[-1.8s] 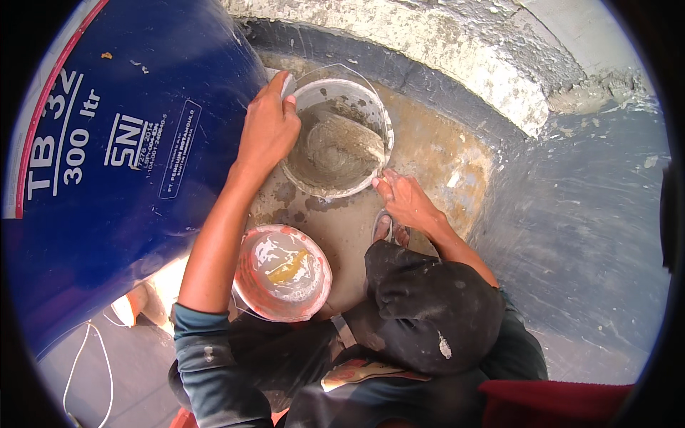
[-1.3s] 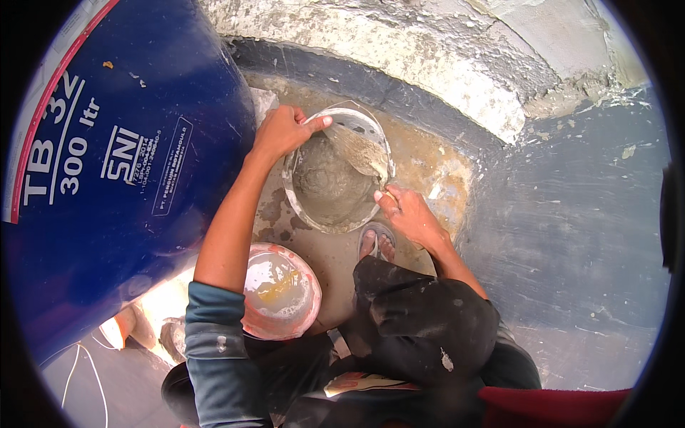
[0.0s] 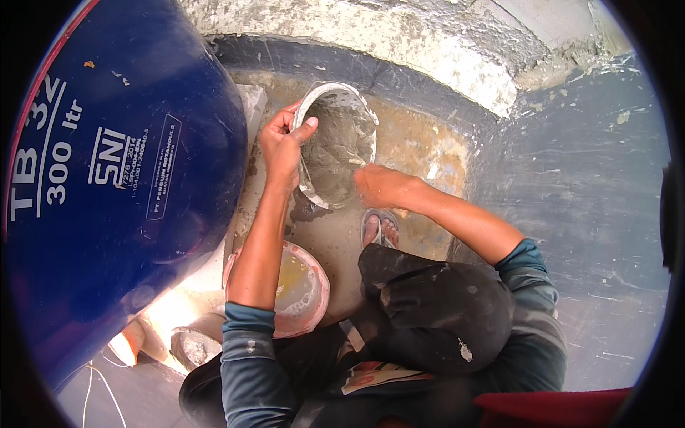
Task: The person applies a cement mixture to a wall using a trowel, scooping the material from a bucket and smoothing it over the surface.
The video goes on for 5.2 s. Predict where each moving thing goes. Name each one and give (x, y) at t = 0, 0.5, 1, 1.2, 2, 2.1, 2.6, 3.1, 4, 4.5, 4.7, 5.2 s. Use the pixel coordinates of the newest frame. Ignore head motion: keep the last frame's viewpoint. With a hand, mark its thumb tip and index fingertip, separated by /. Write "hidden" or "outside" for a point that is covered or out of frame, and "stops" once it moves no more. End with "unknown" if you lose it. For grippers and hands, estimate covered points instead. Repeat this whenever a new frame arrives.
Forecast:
metal trowel with wooden handle: (351, 163) (354, 129) (363, 120) (363, 162) (370, 144) (374, 141) outside (400, 79) outside (446, 12) (449, 5) (440, 1)
white bucket of cement mix: (335, 146) (336, 139) (344, 134) (346, 134) (324, 115) (319, 109) (340, 71) (356, 42) (350, 64) (358, 63) (358, 65) (356, 68)
left hand: (314, 120)/(299, 132) (313, 117)/(302, 129) (325, 116)/(306, 131) (327, 112)/(307, 128) (271, 99)/(270, 110) (264, 97)/(264, 108) (283, 65)/(280, 68) (296, 44)/(292, 44) (293, 60)/(289, 59) stops
right hand: (365, 192)/(368, 190) (368, 159)/(372, 162) (385, 146)/(392, 147) (376, 164)/(385, 175) (396, 150)/(397, 168) (403, 147)/(402, 166) (481, 1)/(470, 17) (428, 107)/(429, 96) (470, 33)/(471, 23) (461, 46)/(467, 35) (460, 37)/(467, 26) (451, 36)/(456, 27)

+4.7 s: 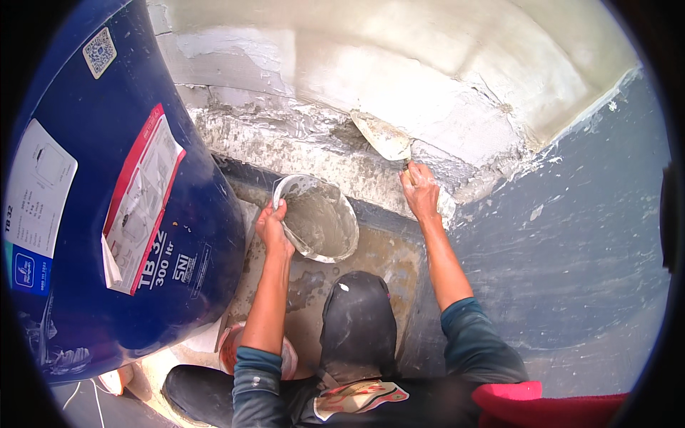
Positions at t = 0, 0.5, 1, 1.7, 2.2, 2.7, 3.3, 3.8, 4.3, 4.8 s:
metal trowel with wooden handle: (396, 147) (389, 144) (382, 151) (391, 149) (388, 139) (388, 135) (384, 147) (361, 200) (345, 222) (366, 185)
white bucket of cement mix: (317, 218) (317, 219) (316, 218) (316, 219) (316, 218) (314, 218) (315, 217) (303, 229) (312, 226) (311, 224)
left hand: (284, 199)/(281, 195) (283, 201)/(281, 197) (284, 200)/(280, 197) (284, 200)/(281, 196) (285, 199)/(281, 198) (281, 197)/(280, 196) (284, 199)/(281, 194) (277, 221)/(269, 209) (280, 220)/(274, 214) (284, 217)/(275, 211)
right hand: (402, 174)/(408, 163) (394, 175)/(400, 165) (390, 182)/(396, 170) (395, 177)/(402, 165) (400, 164)/(403, 163) (404, 165)/(406, 169) (396, 177)/(399, 178) (371, 206)/(370, 215) (363, 240)/(369, 235) (383, 197)/(387, 196)

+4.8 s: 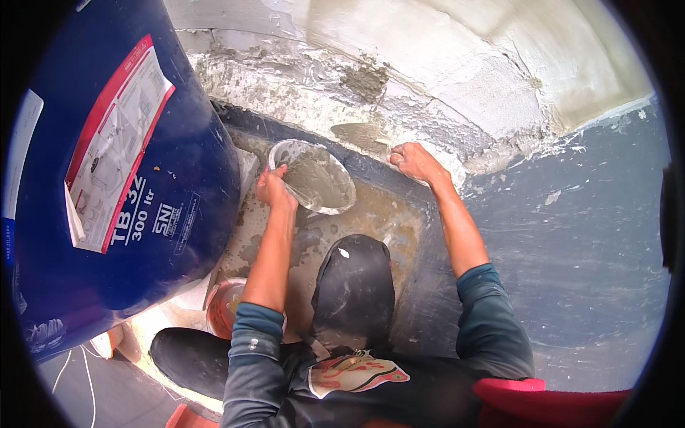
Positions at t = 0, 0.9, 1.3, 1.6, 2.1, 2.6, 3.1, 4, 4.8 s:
metal trowel with wooden handle: (375, 140) (392, 157) (362, 146) (346, 112) (317, 102) (318, 134) (326, 133) (319, 201) (337, 182)
white bucket of cement mix: (311, 177) (322, 183) (313, 181) (284, 165) (281, 160) (281, 163) (281, 163) (301, 193) (322, 197)
left hand: (283, 167)/(274, 160) (298, 175)/(287, 166) (284, 176)/(273, 170) (259, 160)/(249, 156) (249, 149)/(242, 149) (254, 155)/(248, 152) (254, 152)/(246, 149) (279, 189)/(271, 191) (306, 193)/(293, 198)
right hand: (392, 155)/(396, 154) (398, 179)/(400, 185) (375, 166)/(379, 168) (351, 139)/(359, 143) (327, 123)/(340, 127) (334, 145)/(347, 146) (340, 134)/(351, 138) (333, 214)/(336, 213) (352, 201)/(354, 202)

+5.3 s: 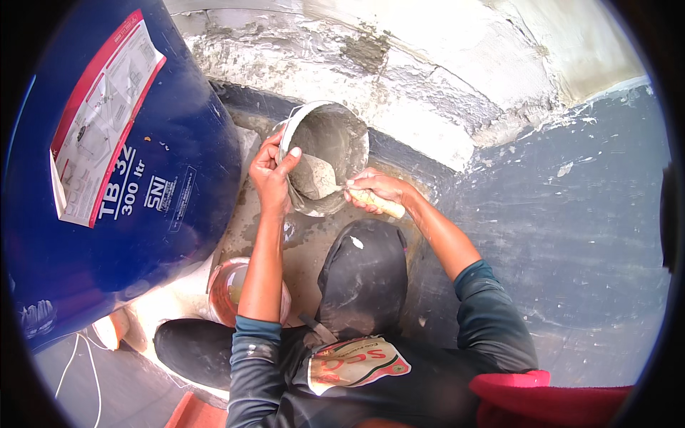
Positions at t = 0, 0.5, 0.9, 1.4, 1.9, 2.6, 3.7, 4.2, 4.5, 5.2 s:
metal trowel with wooden handle: (330, 186) (337, 163) (343, 172) (457, 59) (382, 133) (408, 152) (410, 137) (379, 132) (423, 90) (429, 75)
white bucket of cement mix: (323, 157) (304, 155) (307, 158) (338, 157) (334, 155) (329, 168) (339, 162) (332, 165) (331, 158) (327, 164)
left hand: (299, 152)/(284, 163) (264, 155)/(257, 164) (271, 157)/(266, 149) (303, 150)/(293, 143) (302, 145)/(292, 136) (299, 160)/(289, 150) (311, 154)/(303, 142) (304, 156)/(295, 143) (303, 149)/(292, 138) (299, 154)/(290, 141)
right hand: (347, 183)/(353, 199) (360, 163)/(365, 181) (365, 167)/(367, 187) (490, 61)/(481, 79) (392, 166)/(398, 162) (421, 159)/(419, 170) (423, 157)/(419, 165) (409, 126)/(399, 141) (437, 115)/(432, 122) (439, 113)/(447, 101)

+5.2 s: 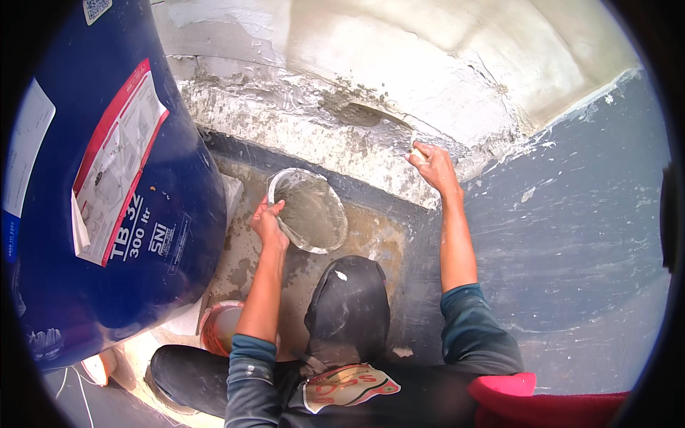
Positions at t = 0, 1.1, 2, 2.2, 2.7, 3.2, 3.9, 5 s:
metal trowel with wooden handle: (398, 122) (375, 134) (388, 131) (381, 146) (404, 135) (390, 119) (383, 125) (381, 130)
right hand: (408, 157)/(415, 144) (387, 162)/(391, 152) (399, 161)/(404, 151) (396, 173)/(401, 161) (414, 169)/(417, 158) (404, 151)/(405, 142) (399, 158)/(404, 146) (382, 160)/(390, 151)

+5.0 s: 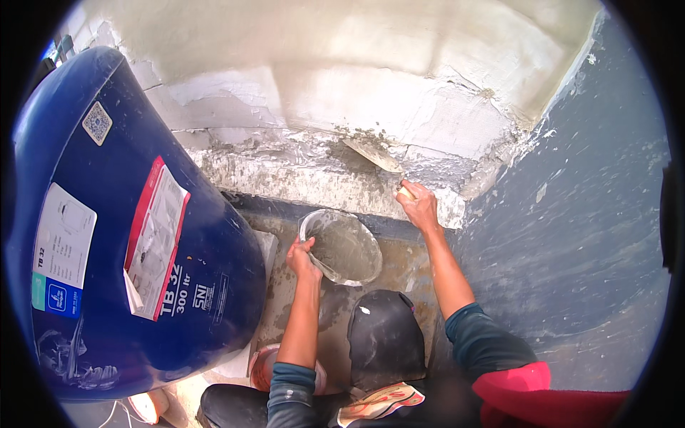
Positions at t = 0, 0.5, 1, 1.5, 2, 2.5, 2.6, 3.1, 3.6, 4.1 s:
metal trowel with wooden handle: (390, 164) (403, 159) (386, 203) (366, 173) (403, 163) (374, 197) (375, 173) (388, 163) (384, 175) (421, 144)
right hand: (397, 193)/(403, 182) (411, 187)/(418, 177) (397, 232)/(402, 226) (385, 177)/(382, 188) (423, 175)/(423, 181) (388, 225)/(395, 219) (389, 198)/(396, 192) (408, 184)/(413, 176) (405, 194)/(410, 184) (432, 176)/(437, 167)

